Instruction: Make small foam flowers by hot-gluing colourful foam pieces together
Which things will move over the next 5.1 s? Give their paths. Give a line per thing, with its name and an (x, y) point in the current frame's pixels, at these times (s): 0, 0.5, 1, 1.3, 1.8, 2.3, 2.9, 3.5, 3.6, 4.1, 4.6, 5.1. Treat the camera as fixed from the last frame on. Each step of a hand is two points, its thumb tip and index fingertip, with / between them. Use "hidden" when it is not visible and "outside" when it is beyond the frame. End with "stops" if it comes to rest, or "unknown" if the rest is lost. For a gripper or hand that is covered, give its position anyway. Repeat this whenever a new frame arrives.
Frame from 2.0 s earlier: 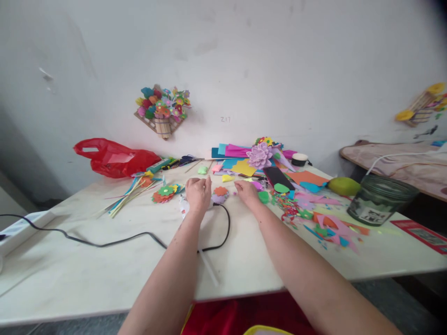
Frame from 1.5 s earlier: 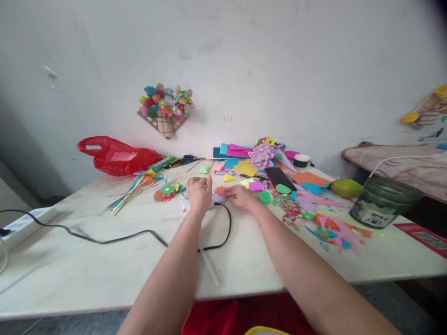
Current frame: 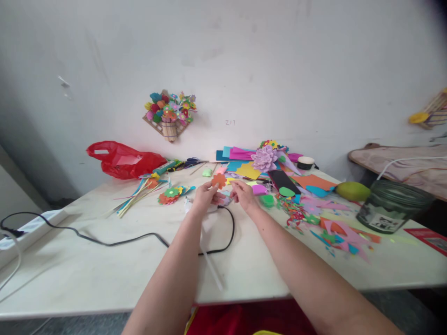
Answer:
orange foam flower: (219, 180) (227, 185) (209, 178) (203, 175) (193, 172) (208, 182) (213, 187) stops
white hot glue gun: (211, 207) (211, 207) (211, 207) (203, 209) (207, 202) (234, 180) stops
left hand: (221, 184)/(222, 185) (219, 187)/(221, 179) (208, 177)/(208, 180) (200, 174)/(200, 176) (189, 173)/(190, 174) (204, 182)/(205, 183) (211, 190)/(209, 189) stops
right hand: (233, 183)/(229, 183) (231, 187)/(231, 179) (222, 194)/(220, 185) (211, 213)/(202, 202) (217, 205)/(215, 198) (230, 189)/(232, 186) (229, 189)/(234, 193) stops

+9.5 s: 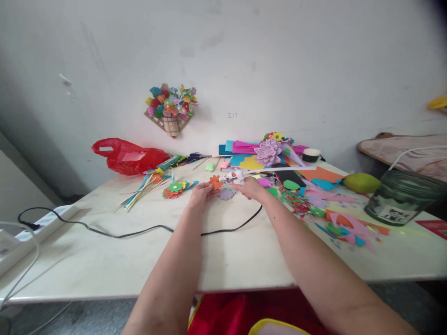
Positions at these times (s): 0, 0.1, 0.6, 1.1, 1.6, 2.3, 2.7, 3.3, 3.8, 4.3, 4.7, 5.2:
orange foam flower: (216, 182) (216, 182) (214, 183) (212, 179) (205, 174) (210, 172) (216, 175) (218, 178) (220, 178) (223, 179) stops
white hot glue gun: (237, 176) (237, 176) (236, 176) (239, 173) (234, 178) (212, 199) (218, 199) stops
small pink foam flower centre: hidden hidden hidden hidden hidden hidden hidden hidden hidden (240, 170) (232, 174) (227, 175)
left hand: (214, 185)/(214, 186) (214, 185)/(214, 186) (213, 185)/(211, 185) (209, 183)/(208, 183) (203, 178)/(202, 178) (208, 177)/(208, 176) (213, 178)/(213, 179) (215, 180)/(214, 182) (217, 179)/(216, 181) (219, 180)/(217, 182) stops
right hand: (228, 185)/(235, 189) (228, 185)/(235, 189) (229, 186)/(235, 189) (232, 181)/(239, 186) (234, 186)/(233, 180) (221, 196)/(220, 193) (243, 187)/(244, 188) (242, 185)/(242, 186) (239, 177)/(241, 180) (239, 172)/(240, 179) (235, 175)/(232, 174) (228, 177)/(226, 176)

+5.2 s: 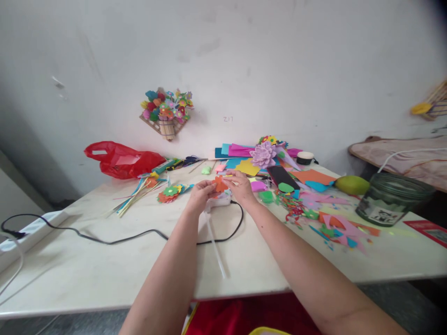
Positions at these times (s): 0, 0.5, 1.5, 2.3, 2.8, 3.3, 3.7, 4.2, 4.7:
right hand: (224, 180)/(221, 180) (223, 182)/(220, 180) (225, 180)/(223, 183) (224, 180)/(223, 179) (230, 174)/(227, 175) (225, 181)/(225, 185) (226, 177)/(225, 185) (224, 183)/(224, 185) (226, 179)/(225, 186)

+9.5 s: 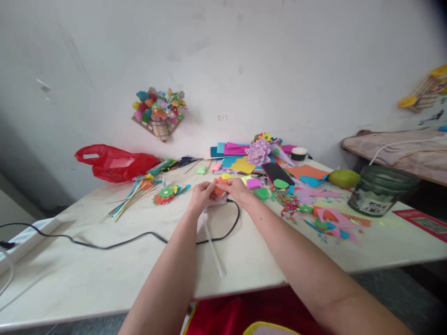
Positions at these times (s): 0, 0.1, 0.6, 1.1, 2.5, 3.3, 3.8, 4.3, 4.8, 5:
left hand: (218, 181)/(217, 190) (218, 181)/(217, 190) (216, 181)/(216, 190) (217, 182)/(216, 189) (216, 181)/(216, 189) (214, 181)/(213, 186) (210, 181)/(209, 184) (213, 183)/(213, 187) stops
right hand: (216, 184)/(218, 188) (216, 184)/(218, 188) (219, 182)/(219, 186) (219, 183)/(219, 187) (221, 178)/(219, 184) (220, 180)/(221, 186) (220, 179)/(224, 190) (228, 174)/(227, 180) (221, 180)/(224, 187) (220, 182)/(221, 187)

